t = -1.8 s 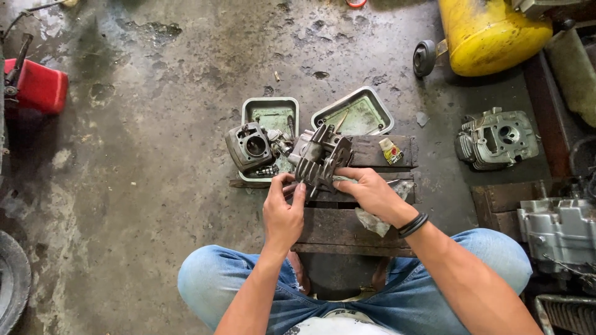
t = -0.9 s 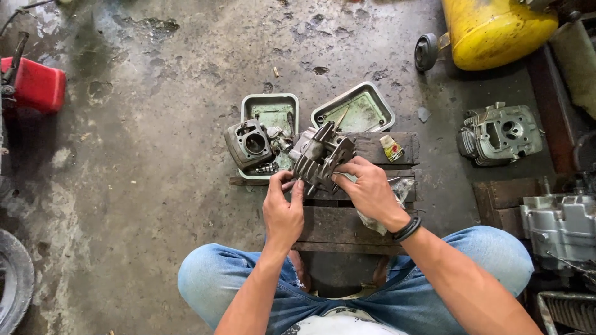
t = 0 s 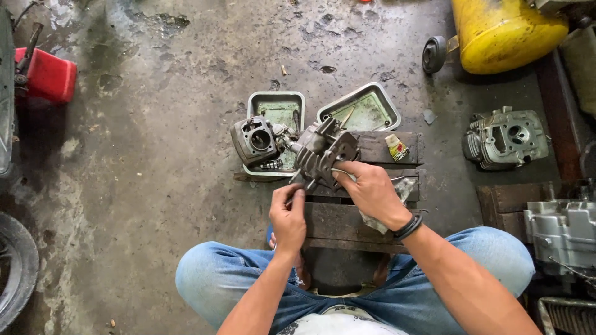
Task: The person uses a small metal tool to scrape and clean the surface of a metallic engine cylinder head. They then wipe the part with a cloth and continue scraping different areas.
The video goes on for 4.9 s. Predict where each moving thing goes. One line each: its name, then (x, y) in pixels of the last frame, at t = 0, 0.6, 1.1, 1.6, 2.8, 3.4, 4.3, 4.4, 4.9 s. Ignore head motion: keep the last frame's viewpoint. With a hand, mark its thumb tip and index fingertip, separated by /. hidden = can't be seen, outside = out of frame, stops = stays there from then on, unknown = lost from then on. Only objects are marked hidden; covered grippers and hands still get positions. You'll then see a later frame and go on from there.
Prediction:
dirty grey-white cloth rag: (374, 216) (351, 179) (354, 187) (346, 179) (357, 176) (358, 186) (359, 207) (357, 206) (358, 195)
left hand: (299, 190)/(299, 184) (304, 179)/(299, 175) (285, 185)/(282, 181) (301, 183)/(294, 176) (318, 190)/(310, 187) (302, 201)/(298, 199) (306, 167)/(301, 162) (300, 172)/(294, 168) (303, 180)/(297, 177)
right hand: (338, 170)/(331, 169) (339, 178)/(339, 172) (343, 178)/(342, 171) (342, 179)/(349, 176) (368, 174)/(372, 171) (355, 181)/(359, 175) (345, 184)/(351, 187) (347, 186)/(353, 187) (357, 185)/(362, 182)

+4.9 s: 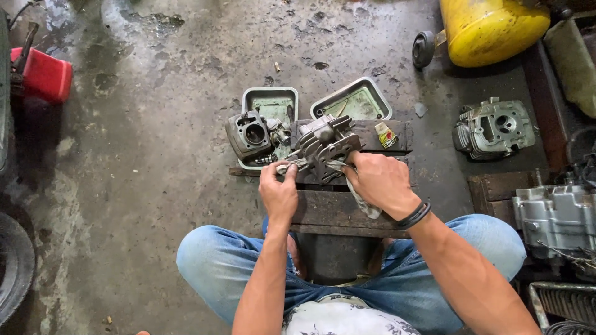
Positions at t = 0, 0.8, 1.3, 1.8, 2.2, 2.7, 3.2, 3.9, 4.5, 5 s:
dirty grey-white cloth rag: (348, 180) (347, 171) (342, 171) (339, 177) (341, 175) (336, 172) (337, 170) (337, 171) (348, 200) (352, 204)
left hand: (294, 167)/(288, 164) (299, 163)/(292, 163) (291, 163)/(284, 162) (284, 163)/(279, 162) (292, 163)/(286, 164) (288, 161)/(282, 162) (294, 158)/(287, 159) (301, 171)/(288, 156) (306, 167)/(301, 158) (307, 166)/(299, 161)
right hand: (347, 170)/(352, 167) (358, 173)/(364, 169) (348, 170)/(355, 170) (341, 173)/(346, 172) (345, 175)/(352, 174) (345, 176)/(354, 178) (352, 174)/(357, 174) (338, 182)/(347, 171) (338, 172)/(328, 164) (340, 177)/(332, 168)

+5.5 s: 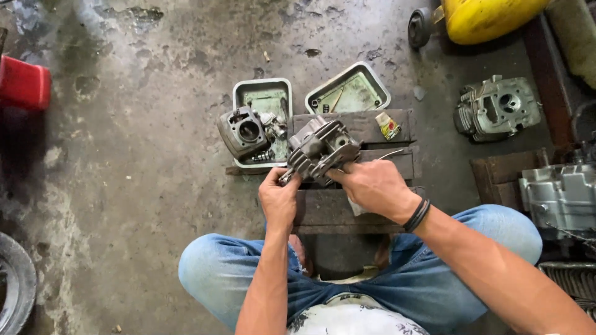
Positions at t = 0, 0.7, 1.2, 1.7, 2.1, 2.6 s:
dirty grey-white cloth rag: (357, 205) (345, 172) (363, 212) (348, 165) (353, 162) (412, 165)
left hand: (300, 174)/(296, 174) (333, 179)/(300, 147) (335, 176)/(302, 142) (336, 173)/(304, 138) (337, 169)/(305, 134) (329, 163)/(303, 133)
right hand: (344, 177)/(326, 173) (350, 177)/(333, 172) (352, 182)/(334, 174) (356, 174)/(339, 170) (348, 171)/(361, 168) (441, 137)/(423, 125)

